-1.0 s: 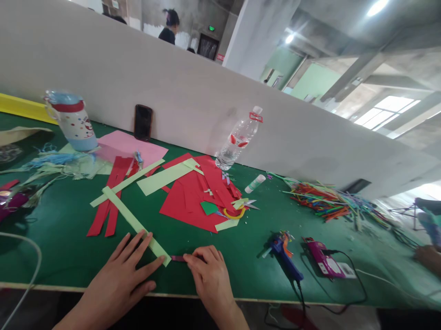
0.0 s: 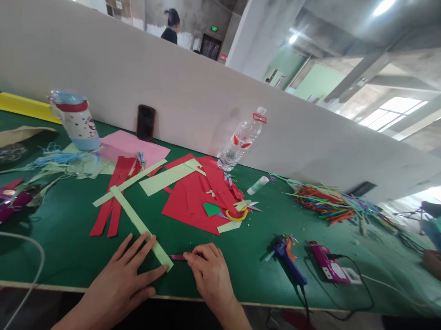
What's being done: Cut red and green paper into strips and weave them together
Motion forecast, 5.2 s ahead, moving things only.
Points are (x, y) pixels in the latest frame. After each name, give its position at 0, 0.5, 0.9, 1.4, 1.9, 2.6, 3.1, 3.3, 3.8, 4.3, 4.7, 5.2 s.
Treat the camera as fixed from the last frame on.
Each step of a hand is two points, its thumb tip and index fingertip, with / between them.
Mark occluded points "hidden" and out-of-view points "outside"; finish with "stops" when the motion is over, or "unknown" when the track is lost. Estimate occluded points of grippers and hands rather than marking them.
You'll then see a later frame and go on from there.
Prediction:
light green paper strip: (141, 227) (141, 227) (142, 228) (146, 231) (146, 233) stops

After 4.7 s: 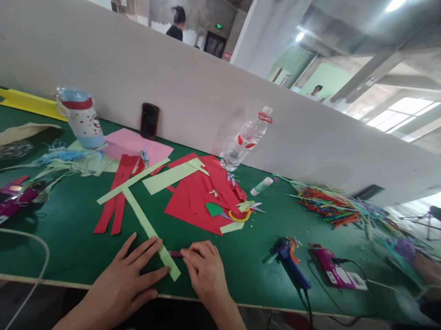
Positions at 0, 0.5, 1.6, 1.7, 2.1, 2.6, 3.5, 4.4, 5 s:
light green paper strip: (151, 232) (151, 233) (156, 254) (162, 277) (163, 284) (152, 253) (159, 238) stops
pink craft knife: (180, 254) (180, 253) (231, 254) (235, 254) (194, 279) (186, 275) (215, 280) (212, 287) (208, 282)
left hand: (153, 284)/(168, 268) (153, 284)/(168, 267) (159, 281)/(167, 281) (162, 267)/(167, 266) (165, 252)/(165, 250) (133, 220)/(131, 208) (173, 293)/(185, 270) (178, 310)/(189, 279) (177, 316)/(190, 282)
right hand: (189, 255)/(181, 252) (190, 255)/(181, 253) (223, 251)/(221, 239) (219, 254)/(215, 242) (174, 302)/(175, 281) (177, 280)/(176, 268) (225, 284)/(216, 273) (222, 291)/(214, 283) (219, 285)/(212, 278)

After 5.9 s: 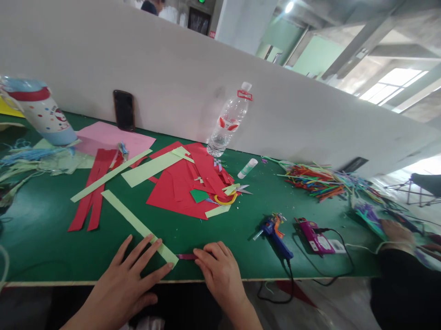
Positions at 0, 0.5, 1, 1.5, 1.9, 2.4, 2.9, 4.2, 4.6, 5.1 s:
pink craft knife: (191, 257) (189, 256) (188, 254) (186, 252) (184, 250) (183, 249) stops
left hand: (162, 298)/(173, 265) (161, 298)/(173, 265) (161, 298)/(173, 266) (161, 299)/(173, 265) (162, 298)/(175, 263) (160, 299)/(174, 264) (159, 300)/(169, 255) (149, 288)/(169, 257) (158, 294)/(170, 257) (156, 288)/(169, 255)
right hand: (200, 257)/(193, 252) (200, 256)/(193, 250) (197, 253)/(191, 248) (194, 251)/(188, 247) (191, 251)/(186, 245) (189, 248)/(184, 243) (189, 247)/(183, 242) (187, 244)/(182, 240) (186, 245)/(182, 241) (187, 249)/(182, 245)

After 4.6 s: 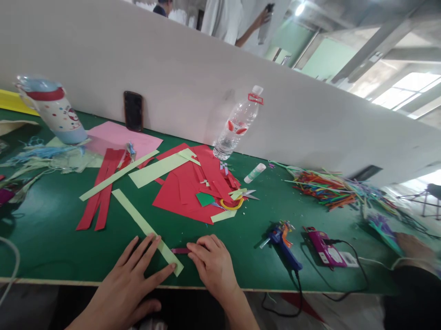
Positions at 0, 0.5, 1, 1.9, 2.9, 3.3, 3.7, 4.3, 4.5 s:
pink craft knife: (185, 250) (186, 254) (184, 251) (184, 248) (180, 246) (180, 249) (179, 248) (178, 244) (177, 243)
left hand: (162, 300)/(175, 262) (160, 294)/(175, 260) (161, 298)/(175, 262) (163, 304)/(176, 262) (151, 289)/(167, 251) (146, 302)/(165, 257) stops
right hand: (192, 251)/(187, 246) (193, 255)/(188, 250) (192, 252)/(187, 247) (191, 248)/(186, 244) (186, 246)/(181, 242) (187, 250)/(181, 245) (186, 247)/(181, 243) (185, 244)/(180, 241) (184, 243)/(179, 240)

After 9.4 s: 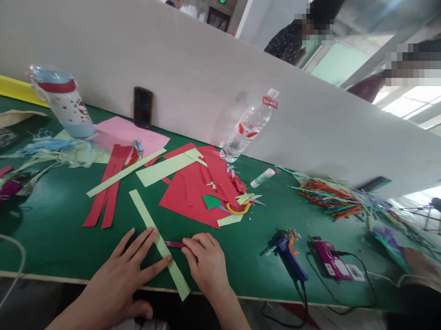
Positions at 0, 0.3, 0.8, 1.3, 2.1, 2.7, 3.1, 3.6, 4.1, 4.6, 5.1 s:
pink craft knife: (181, 244) (181, 243) (179, 241) (179, 246) (179, 245) (177, 243) (176, 242) (177, 240) (175, 239) stops
left hand: (147, 305)/(171, 257) (148, 305)/(170, 257) (146, 304)/(171, 256) (146, 303)/(168, 256) (142, 305)/(163, 252) stops
right hand: (187, 245)/(183, 242) (187, 243)/(184, 240) (185, 241)/(181, 238) (185, 246)/(181, 243) (186, 246)/(181, 243) (183, 243)/(179, 240) (183, 242)/(179, 238) (182, 241)/(179, 237) (181, 240)/(178, 236) (180, 239)/(177, 235) (179, 237)/(175, 233)

